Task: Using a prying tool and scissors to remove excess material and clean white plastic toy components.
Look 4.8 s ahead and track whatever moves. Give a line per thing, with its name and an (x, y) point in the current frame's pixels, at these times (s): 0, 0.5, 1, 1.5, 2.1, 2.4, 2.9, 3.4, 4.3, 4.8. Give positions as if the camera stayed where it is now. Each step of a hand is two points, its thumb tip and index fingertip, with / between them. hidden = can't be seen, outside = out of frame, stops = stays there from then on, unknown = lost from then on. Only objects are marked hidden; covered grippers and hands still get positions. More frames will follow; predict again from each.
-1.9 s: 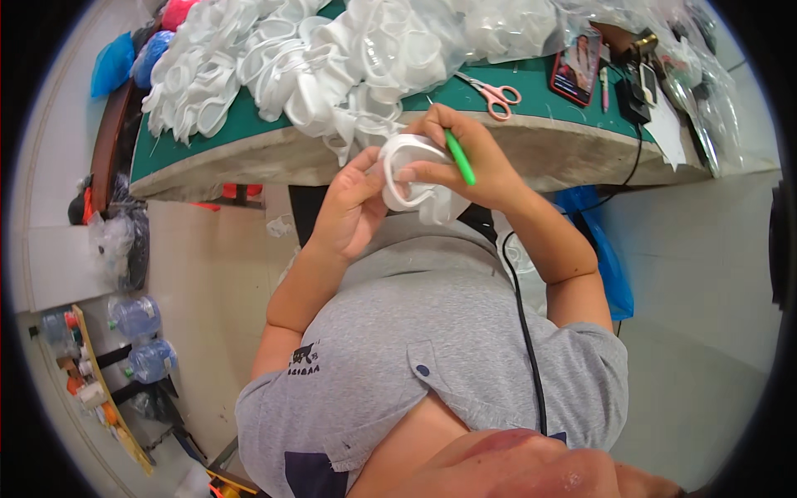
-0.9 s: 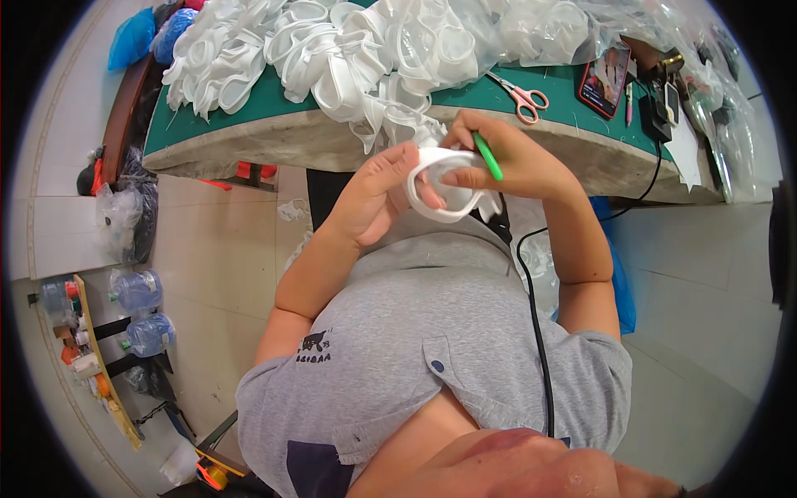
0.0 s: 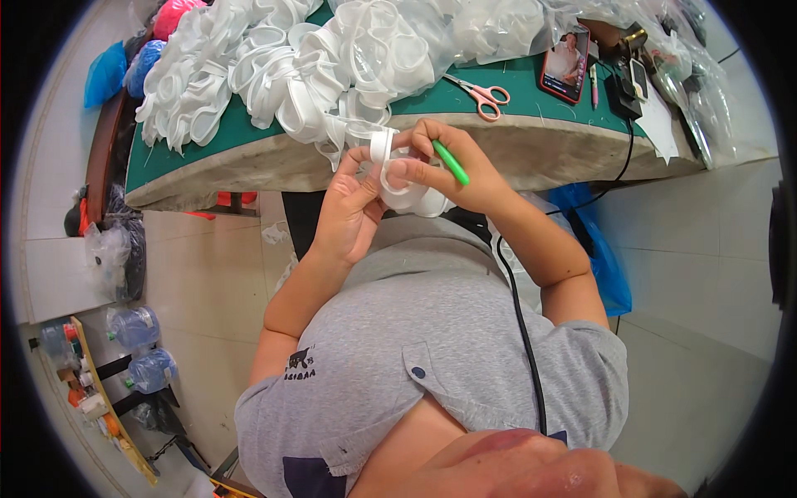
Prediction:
green-handled prying tool: (450, 162) (525, 113) (487, 159) (541, 111) (500, 120) (497, 138) (483, 166) (494, 144) (464, 159) (455, 156)
pink-handled scissors: (479, 95) (479, 95) (479, 95) (479, 95) (481, 102) (465, 118) (472, 199) (493, 166) (431, 176) (426, 175)
white plastic goggle-shaped part: (398, 168) (400, 154) (402, 183) (362, 173) (353, 163) (351, 171) (335, 181) (367, 164) (369, 174) (370, 180)
left hand: (373, 164)/(377, 153) (347, 182)/(358, 154) (365, 153)/(421, 165) (342, 151)/(358, 158) (360, 161)/(355, 133) (347, 154)/(354, 144) (328, 142)/(336, 136) (370, 149)/(370, 144) (368, 159)/(374, 143) (362, 162)/(371, 145)
right hand: (397, 169)/(436, 155) (509, 67)/(524, 84) (421, 167)/(458, 156) (499, 83)/(494, 64) (500, 119)/(498, 96) (484, 142)/(488, 126) (489, 204)/(445, 191) (500, 151)/(464, 184) (442, 185)/(433, 201) (438, 184)/(426, 199)

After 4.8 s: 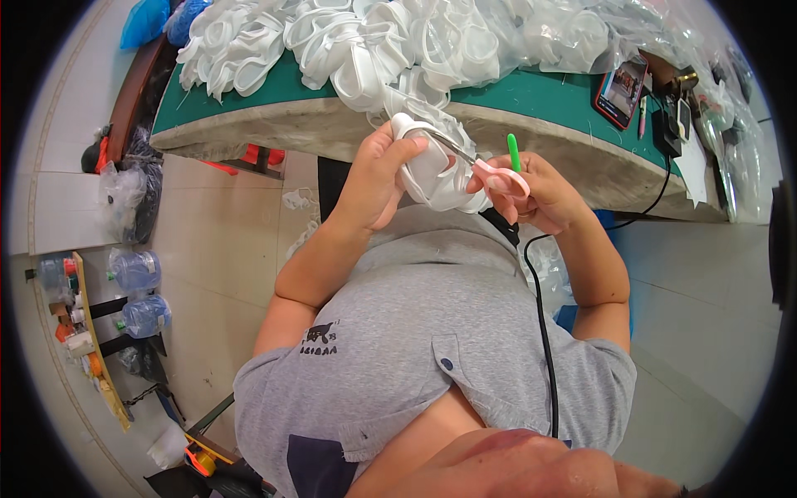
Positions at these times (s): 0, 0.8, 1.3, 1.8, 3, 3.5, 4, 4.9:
green-handled prying tool: (513, 153) (515, 154) (518, 151) (540, 137) (534, 145) (490, 137) (502, 133) (601, 255)
pink-handled scissors: (483, 166) (484, 167) (485, 167) (507, 124) (547, 103) stops
white plastic goggle-shaped part: (423, 159) (425, 161) (429, 167) (438, 154) (490, 163) (497, 198) (488, 192) hidden
left hand: (419, 139)/(430, 125) (421, 141)/(431, 125) (424, 142)/(440, 134) (434, 144)/(452, 136) (366, 153)/(350, 121) (440, 152)/(461, 140) (427, 156)/(463, 158) (216, 478)/outside
right hand: (492, 177)/(475, 190) (493, 177)/(473, 187) (499, 183)/(480, 185) (503, 155)/(495, 135) (508, 167)/(489, 150) (494, 139)/(497, 160) (503, 136)/(502, 155) (590, 259)/(592, 263)

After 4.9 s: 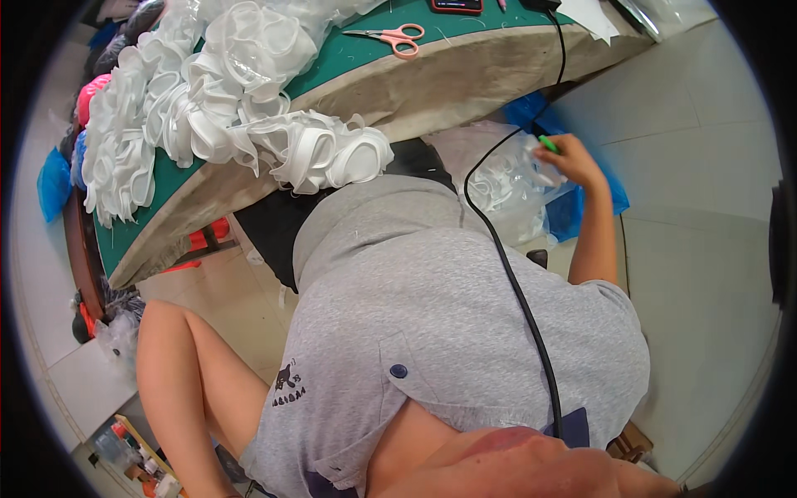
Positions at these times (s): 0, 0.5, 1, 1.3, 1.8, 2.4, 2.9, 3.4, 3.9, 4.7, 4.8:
green-handled prying tool: (548, 144) (556, 129) (372, 114) (338, 121) (333, 50) (347, 70) (287, 123) (264, 94) (294, 138) (247, 52) (244, 46)
white plastic goggle-shaped part: (305, 149) (305, 149) (305, 149) (307, 154) (282, 109) (267, 148) (226, 194) (223, 195) (244, 179) (530, 29) (447, 25)
white plastic goggle-shaped part: (359, 157) (359, 157) (359, 157) (356, 161) (333, 173) (308, 196) (268, 237) (256, 236) (266, 230) (207, 160) (207, 157)
left hand: outside outside (250, 372)/(262, 350) (294, 186)/(273, 159) (309, 207)/(300, 155) (248, 193)/(252, 150) (208, 173)/(223, 149) (208, 185)/(206, 146) (237, 189)/(234, 144) (157, 191)/(167, 168) (164, 189)/(169, 166)
right hand: (539, 156)/(544, 157) (542, 146)/(552, 154) (366, 130)/(358, 112) (340, 134)/(334, 123) (318, 63)/(314, 62) (340, 79)/(336, 76) (253, 144)/(241, 139) (243, 124)/(233, 118) (262, 169)/(259, 138) (720, 139)/(728, 92) (655, 15)/outside

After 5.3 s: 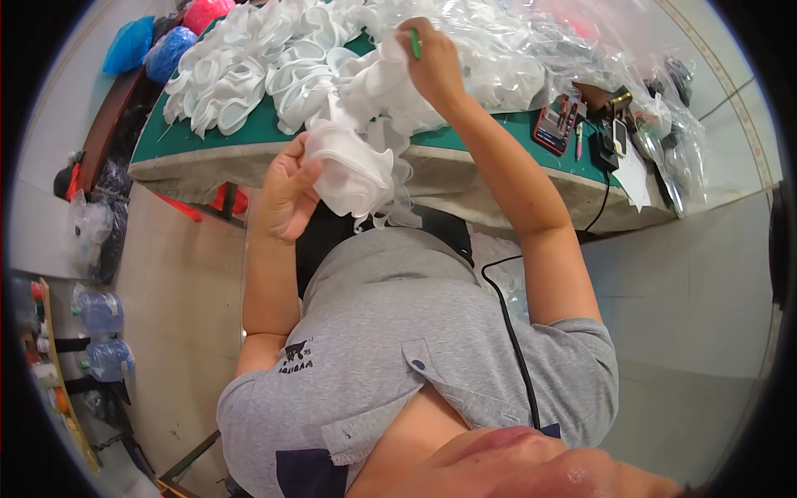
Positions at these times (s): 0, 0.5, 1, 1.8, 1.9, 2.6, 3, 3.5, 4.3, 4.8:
green-handled prying tool: (415, 44) (466, 63) (451, 161) (580, 227) (595, 228) (492, 130) (453, 169) (459, 175) (475, 165) (490, 165)
white plastic goggle-shaped part: (380, 77) (365, 89) stops
white plastic goggle-shaped part: (350, 169) (359, 165) (363, 169) (448, 172) (459, 168) (418, 164) (381, 161) (362, 175) (395, 176) (404, 164)
thin white plastic scrap strip: (396, 187) (380, 212) (377, 216) (352, 191) (356, 189) hidden hidden hidden hidden hidden
left hand: (318, 162)/(325, 131) (364, 164)/(353, 135) (376, 175)/(358, 139) (304, 146)/(299, 115) (298, 142)/(295, 113) (410, 214)/(404, 166) (368, 179)/(385, 154) (365, 171)/(375, 151) (400, 203)/(408, 168) (382, 179)/(396, 172)
right hand: (397, 38)/(404, 31) (424, 55)/(419, 51) (404, 148)/(405, 141) (517, 155)/(548, 177) (548, 167)/(567, 182) (443, 102)/(467, 113) (406, 160)/(434, 155) (411, 168)/(439, 166) (429, 157)/(457, 162) (446, 149)/(464, 156)

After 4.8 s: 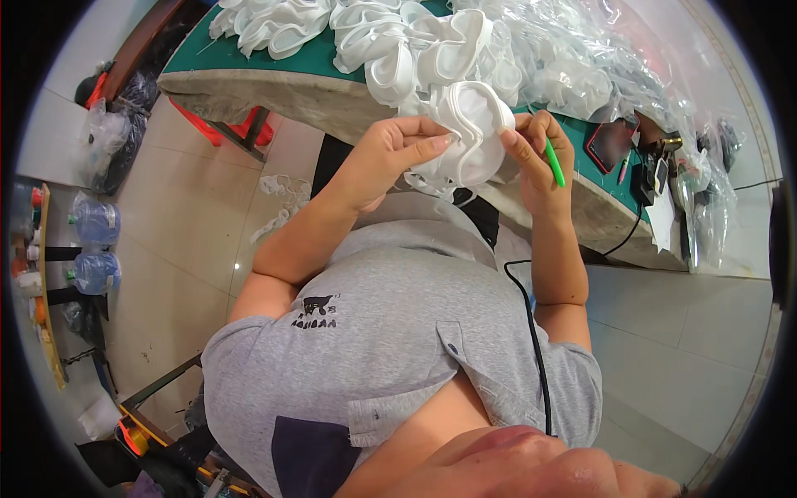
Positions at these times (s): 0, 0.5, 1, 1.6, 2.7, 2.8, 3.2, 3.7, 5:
green-handled prying tool: (553, 161) (560, 160) (556, 158) (498, 165) (490, 163) (500, 157) (471, 127) (565, 102) (496, 142)
pink-handled scissors: (555, 141) (552, 138) (534, 142) (466, 145) (460, 147) (468, 143) (466, 117) (556, 97) (497, 132)
white plastic goggle-shaped part: (468, 133) (419, 125) (417, 137) (410, 141) (415, 154) (412, 151) (420, 149) (479, 85) (415, 89)
thin white plastic scrap strip: hidden (429, 177) (442, 181) (430, 183) hidden hidden hidden (386, 113) (451, 149)
left hand: (443, 142)/(456, 138) (406, 121)/(400, 120) (406, 112)/(411, 112) (419, 118)/(421, 117) (426, 127)/(425, 128) (421, 123)/(423, 122) (423, 125)/(424, 117) (272, 64)/(282, 54) (407, 104)/(412, 83)
right hand: (514, 131)/(528, 144) (564, 159)/(565, 141) (544, 166)/(543, 146) (492, 173)/(482, 142) (487, 171)/(475, 143) (494, 163)/(485, 139) (448, 127)/(462, 111) (523, 90)/(532, 89) (456, 130)/(471, 122)

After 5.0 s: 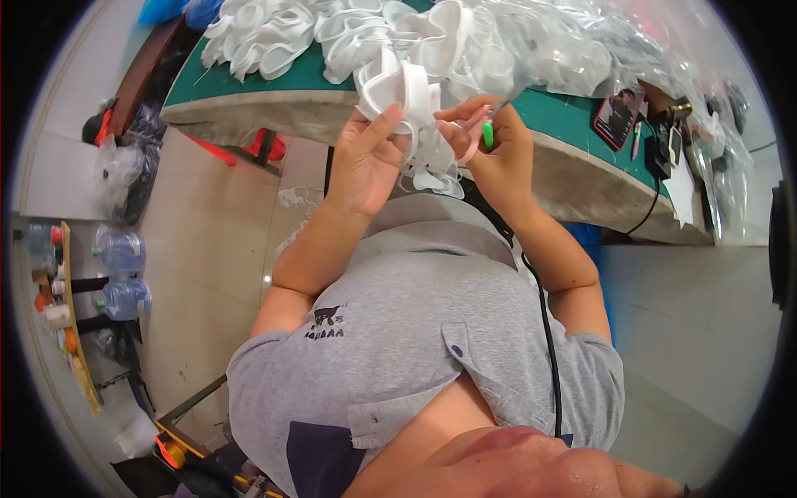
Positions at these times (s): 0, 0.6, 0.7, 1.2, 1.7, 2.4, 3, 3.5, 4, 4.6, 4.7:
green-handled prying tool: (488, 134) (521, 106) (537, 98) (542, 103) (483, 139) (480, 124) (530, 81) (541, 90) (448, 130) (524, 153) (513, 133)
pink-handled scissors: (474, 128) (505, 101) (518, 95) (527, 105) (539, 123) (539, 123) (539, 123) (539, 123) (539, 123) hidden hidden
white plastic goggle-shaped part: (396, 93) (402, 109) (403, 116) (406, 102) (406, 101) (391, 90) (431, 116) (416, 103) (433, 149) (430, 131) (428, 129)
thin white plastic scrap strip: (433, 152) (449, 129) (458, 130) (442, 180) stops
left hand: (390, 111)/(394, 87) (399, 121)/(398, 92) (397, 125)/(396, 92) (409, 137)/(398, 83) (365, 101)/(395, 75) (375, 108)/(386, 72) (402, 114)/(426, 123) (394, 116)/(402, 94) (393, 117)/(427, 106) (381, 106)/(420, 96) (374, 103)/(413, 92)
right hand: (445, 128)/(459, 117) (481, 87)/(502, 81) (494, 81)/(514, 75) (525, 103)/(530, 99) (462, 149)/(471, 130) (450, 127)/(449, 107) (503, 71)/(501, 71) (497, 105)/(494, 103) (448, 122)/(433, 97) (505, 110)/(493, 92) (511, 111)/(495, 92)

